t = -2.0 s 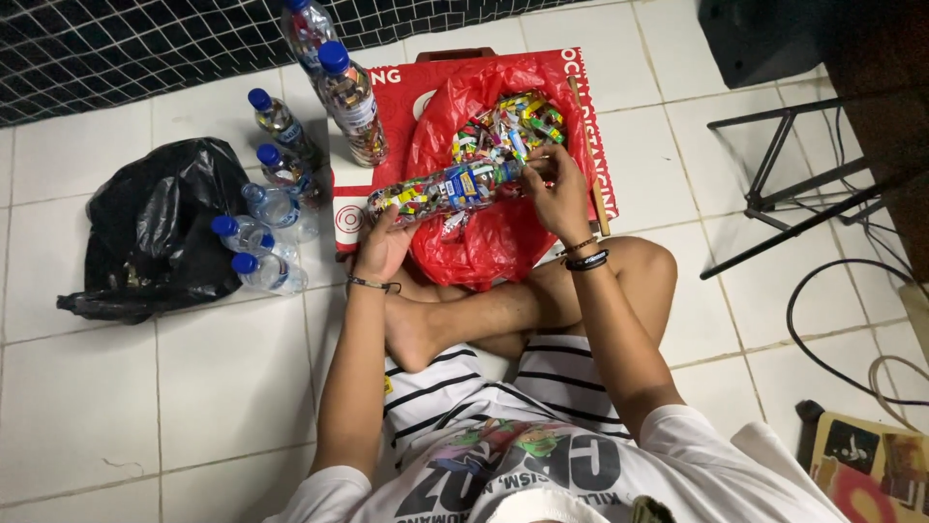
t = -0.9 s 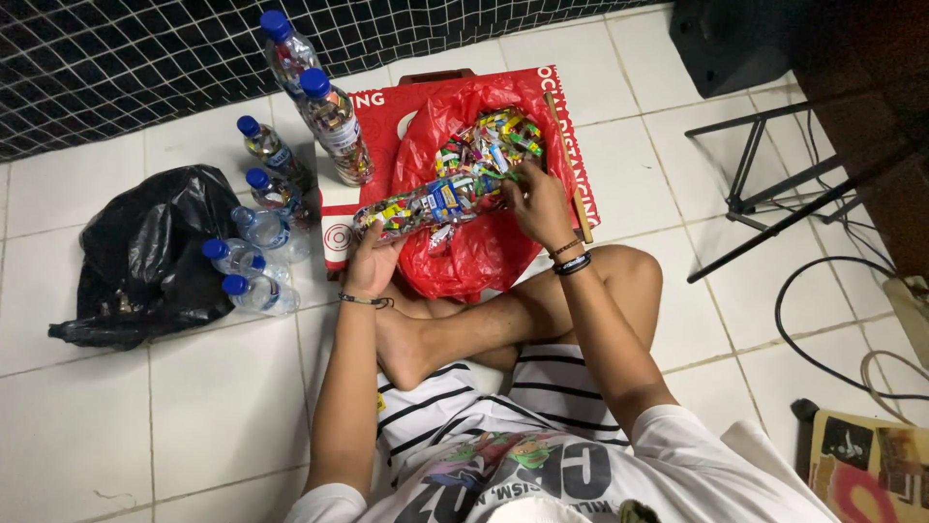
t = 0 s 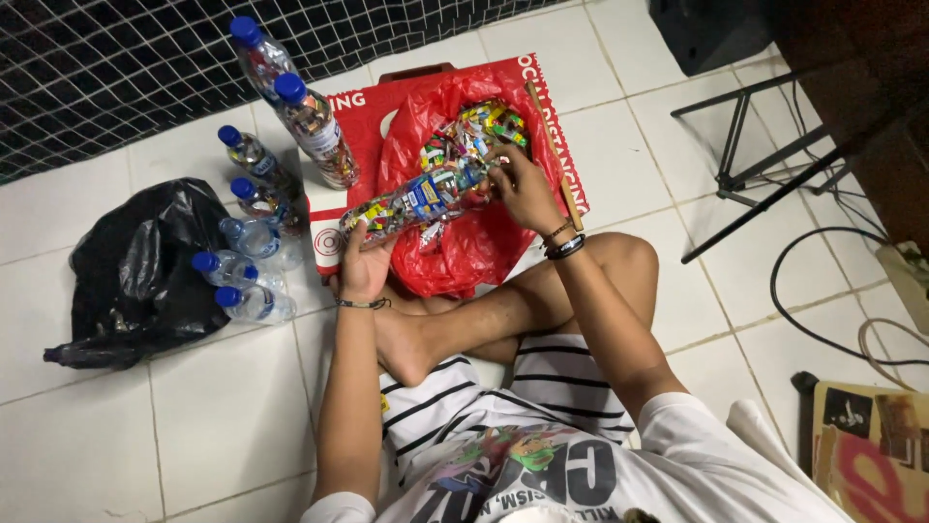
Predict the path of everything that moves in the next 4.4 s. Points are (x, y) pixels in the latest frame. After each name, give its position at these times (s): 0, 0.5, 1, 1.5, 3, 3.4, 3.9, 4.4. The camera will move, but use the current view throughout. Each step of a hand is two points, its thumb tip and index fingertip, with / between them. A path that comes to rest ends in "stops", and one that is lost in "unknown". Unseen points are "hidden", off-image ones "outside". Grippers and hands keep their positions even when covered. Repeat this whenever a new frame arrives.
right hand: (490, 171)/(482, 157) (484, 172)/(475, 172) (478, 172)/(478, 153) (488, 172)/(476, 149) (492, 183)/(480, 167) (484, 172)/(479, 158) (500, 188)/(474, 179) (482, 170)/(472, 166)

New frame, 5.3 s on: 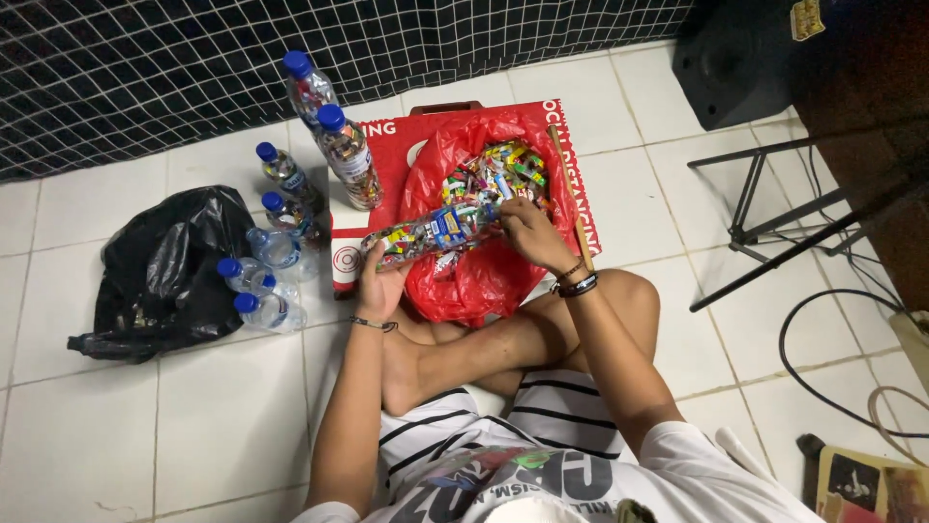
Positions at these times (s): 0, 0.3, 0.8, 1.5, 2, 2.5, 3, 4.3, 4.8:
right hand: (509, 219)/(494, 222) (516, 224)/(498, 208) (507, 220)/(504, 219) (522, 219)/(511, 209) (508, 237)/(507, 220) (514, 219)/(506, 207) (503, 220)/(501, 210) (509, 214)/(515, 194) (508, 210)/(502, 206)

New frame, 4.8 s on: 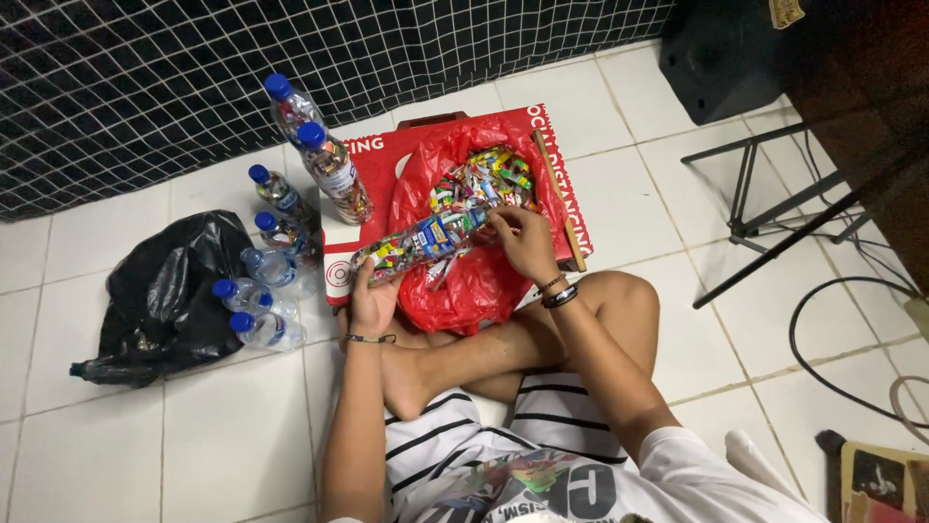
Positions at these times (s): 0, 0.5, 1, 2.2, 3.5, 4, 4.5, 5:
left hand: (368, 256)/(380, 241) (369, 257)/(383, 241) (369, 260)/(385, 243) (370, 258)/(381, 240) (377, 244)/(394, 228) (373, 241)/(392, 229) stops
right hand: (495, 218)/(489, 214) (491, 204)/(500, 183) (502, 206)/(501, 191) (503, 217)/(503, 195) (497, 213)/(493, 223) (510, 215)/(510, 192) (517, 207)/(507, 191) (498, 210)/(493, 202)

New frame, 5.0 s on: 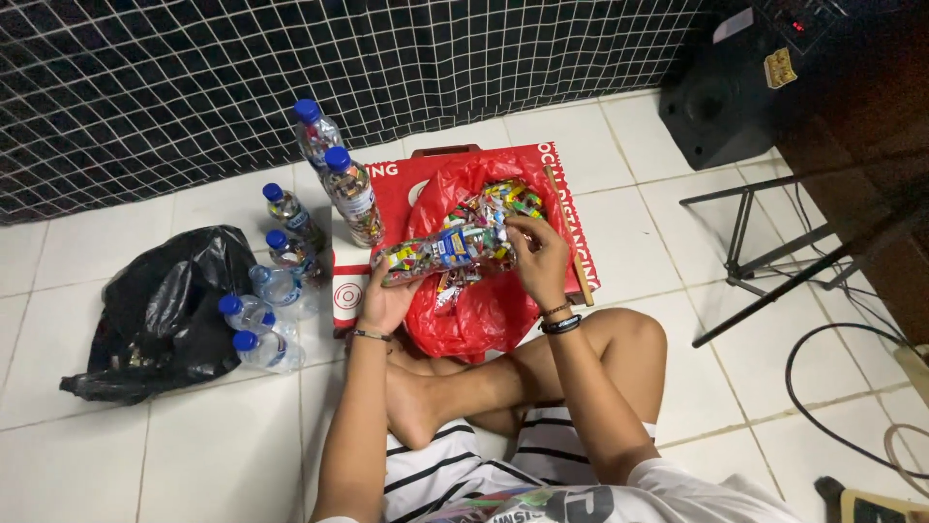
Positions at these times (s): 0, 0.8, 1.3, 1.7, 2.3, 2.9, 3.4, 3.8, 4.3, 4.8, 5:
right hand: (510, 230)/(506, 221) (519, 240)/(501, 229) (519, 233)/(521, 209) (512, 244)/(505, 237) (507, 234)/(512, 227) (509, 235)/(507, 232) (503, 233)/(505, 208) (502, 234)/(505, 208) (523, 237)/(518, 210) (517, 237)/(516, 226) (517, 239)/(511, 230)

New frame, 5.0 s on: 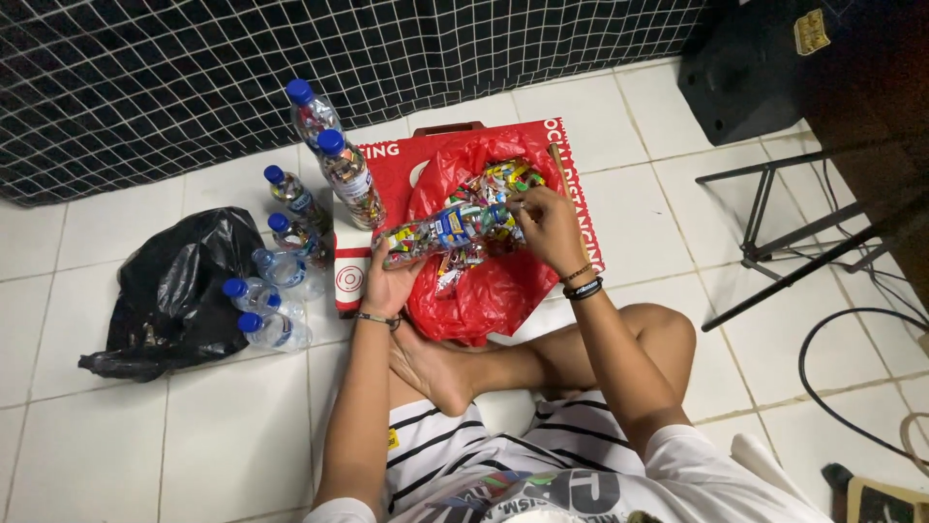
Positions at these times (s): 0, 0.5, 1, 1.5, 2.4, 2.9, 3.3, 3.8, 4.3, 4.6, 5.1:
right hand: (518, 214)/(511, 205) (510, 209)/(507, 198) (512, 204)/(507, 201) (510, 208)/(502, 203) (514, 213)/(514, 205) (512, 213)/(495, 227) (503, 217)/(503, 211) (510, 217)/(509, 205) (517, 221)/(505, 232) (508, 215)/(500, 210) (506, 210)/(512, 200)

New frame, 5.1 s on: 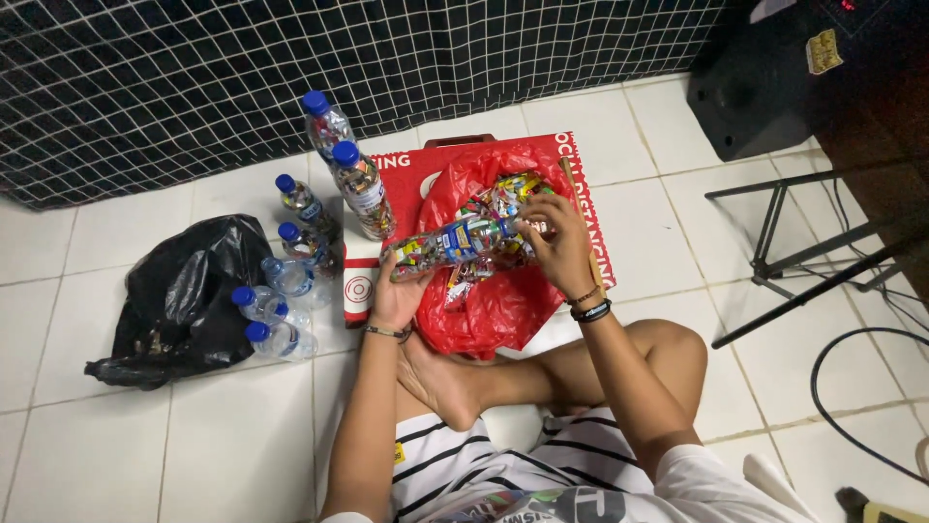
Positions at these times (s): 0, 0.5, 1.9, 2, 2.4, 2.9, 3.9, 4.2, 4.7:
right hand: (515, 225)/(521, 216) (518, 223)/(523, 210) (528, 226)/(531, 204) (523, 226)/(531, 208) (524, 235)/(521, 212) (523, 234)/(527, 216) (553, 234)/(557, 216) (550, 219)/(546, 213) (522, 228)/(526, 206)

